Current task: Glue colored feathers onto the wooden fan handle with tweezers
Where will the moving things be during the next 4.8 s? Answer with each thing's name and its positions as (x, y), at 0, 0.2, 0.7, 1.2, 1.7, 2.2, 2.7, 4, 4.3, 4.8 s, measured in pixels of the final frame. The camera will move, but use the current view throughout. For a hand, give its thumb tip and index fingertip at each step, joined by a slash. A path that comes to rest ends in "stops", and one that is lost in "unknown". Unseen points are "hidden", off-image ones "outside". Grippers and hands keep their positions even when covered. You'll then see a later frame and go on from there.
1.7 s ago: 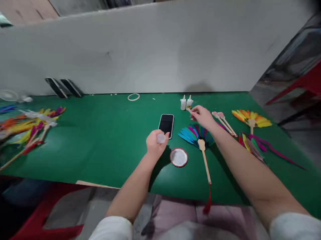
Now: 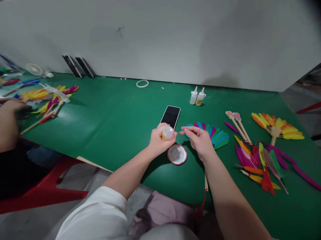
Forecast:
translucent glue bottle with yellow label: (168, 133) (170, 137) (178, 138) (180, 138) (175, 134) (173, 134) (172, 132) (166, 129) stops
blue, green and magenta feather fan: (210, 139) (210, 139) (210, 139) (210, 139) (210, 139) (208, 140) (206, 144) (220, 134) (230, 134) (230, 135)
pink tweezers: hidden hidden hidden hidden hidden (208, 152) (199, 163) (224, 164) (228, 161) (234, 158)
left hand: (177, 135)/(174, 136) (178, 136)/(177, 136) (182, 146)/(175, 117) (180, 140)/(180, 118) (174, 134)/(179, 127) (179, 141)/(172, 129) (177, 140)/(171, 128) (173, 135)/(163, 125) stops
right hand: (184, 129)/(181, 129) (184, 129)/(181, 129) (174, 142)/(175, 134) (189, 128)/(180, 131) (192, 124)/(184, 133) (203, 150)/(210, 153) (200, 163)/(199, 160) (215, 152)/(222, 158) (223, 147)/(226, 152) (224, 146)/(225, 152)

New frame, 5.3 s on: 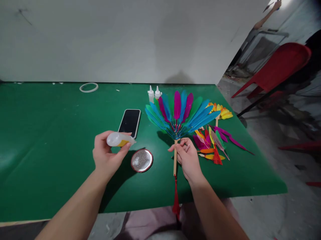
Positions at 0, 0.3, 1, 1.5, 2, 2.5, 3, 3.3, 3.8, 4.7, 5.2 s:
blue, green and magenta feather fan: (177, 130) (178, 129) (177, 130) (176, 130) (176, 130) (176, 130) (176, 130) (170, 130) (169, 137) (165, 141) (165, 141)
pink tweezers: hidden hidden hidden hidden hidden hidden hidden (181, 151) (171, 154) (168, 160) (167, 160)
right hand: (175, 142)/(182, 145) (177, 141)/(183, 145) (176, 142)/(181, 145) (175, 142)/(181, 145) (175, 143)/(180, 146) (175, 143)/(180, 146) (174, 145)/(181, 146) (170, 146)/(177, 151) (169, 153)/(170, 155) (168, 160)/(167, 161) (164, 160)/(169, 160)

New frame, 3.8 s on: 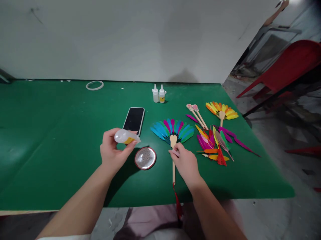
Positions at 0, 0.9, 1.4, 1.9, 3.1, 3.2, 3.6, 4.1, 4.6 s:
translucent glue bottle with yellow label: (127, 137) (127, 137) (128, 137) (131, 128) (153, 134) stops
blue, green and magenta feather fan: (173, 136) (168, 140) (168, 140) (169, 140) (192, 128) (192, 128) (189, 132) (187, 130) (186, 131)
pink tweezers: (175, 153) (171, 159) (170, 159) (172, 159) hidden hidden hidden hidden hidden
left hand: (137, 142)/(124, 133) (137, 142)/(123, 133) (138, 143)/(126, 131) (120, 125)/(126, 119) (160, 140)/(154, 125) (160, 140)/(149, 117) (183, 137)/(177, 143) (179, 138)/(175, 142) (177, 136)/(174, 141)
right hand: (172, 152)/(173, 154) (171, 159)/(170, 159) (167, 158)/(172, 159) (171, 158)/(171, 158) (189, 140)/(187, 137) (189, 140)/(186, 138) (184, 143)/(182, 145) stops

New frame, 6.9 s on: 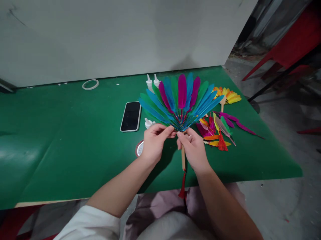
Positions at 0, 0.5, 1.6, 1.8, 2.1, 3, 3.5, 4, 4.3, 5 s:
left hand: (174, 126)/(171, 130) (172, 125)/(166, 129) (172, 125)/(166, 129) (172, 125)/(166, 129) (172, 125)/(166, 129) (170, 124)/(164, 128) (168, 123)/(163, 127) (169, 123)/(164, 128) (171, 125)/(168, 128) (172, 126)/(166, 132)

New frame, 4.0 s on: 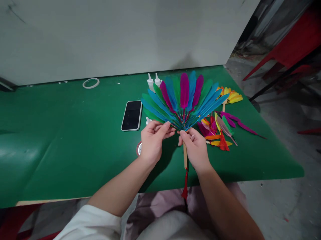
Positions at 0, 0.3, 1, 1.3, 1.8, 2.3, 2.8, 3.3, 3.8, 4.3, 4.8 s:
translucent glue bottle with yellow label: (148, 122) (148, 122) (148, 122) (148, 122) (148, 122) (148, 122) (148, 122) (148, 122) (141, 122) (127, 115) (115, 115)
blue, green and magenta feather fan: (184, 119) (183, 120) (184, 120) (184, 120) (184, 120) (189, 116) (179, 123) (177, 124) stops
pink tweezers: hidden hidden hidden hidden hidden hidden (181, 136) (179, 136) (179, 139) (213, 112) (210, 121)
left hand: (171, 122)/(166, 128) (173, 124)/(169, 127) (174, 125)/(168, 131) (173, 125)/(168, 131) (173, 125)/(168, 130) (155, 115)/(156, 111) (121, 137)/(127, 133) (151, 134)/(135, 113) (151, 126)/(134, 108) (137, 123)/(126, 107) (116, 120)/(118, 116)
right hand: (181, 130)/(181, 141) (178, 133)/(179, 139) (178, 133)/(180, 140) (178, 132)/(180, 140) (178, 132)/(180, 140) (187, 127)/(187, 138) (183, 137)/(184, 125) (180, 137)/(181, 127) (178, 139)/(179, 129) (211, 104)/(201, 106) (206, 105)/(192, 119)

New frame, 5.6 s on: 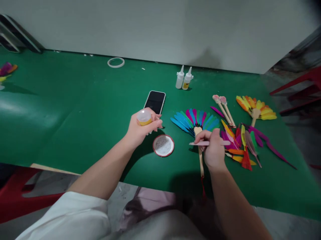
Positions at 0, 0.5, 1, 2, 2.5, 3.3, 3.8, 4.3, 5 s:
translucent glue bottle with yellow label: (145, 119) (152, 117) (151, 123) (149, 130) (149, 124) (150, 120) (148, 122) (156, 118) (157, 118)
pink tweezers: (210, 143) (193, 153) (188, 154) (187, 153) (187, 153) (189, 152) stops
left hand: (163, 122)/(154, 123) (157, 114)/(153, 119) (160, 120)/(155, 119) (158, 123)/(154, 124) (160, 123)/(154, 125) (156, 114)/(155, 120) (153, 112)/(157, 116) (150, 108)/(163, 103) (153, 107)/(165, 105)
right hand: (215, 127)/(196, 144) (184, 144)/(183, 158) (178, 145)/(183, 158) (176, 145)/(183, 157) (176, 145)/(180, 158) (178, 144)/(179, 156) (180, 145)/(180, 156) stops

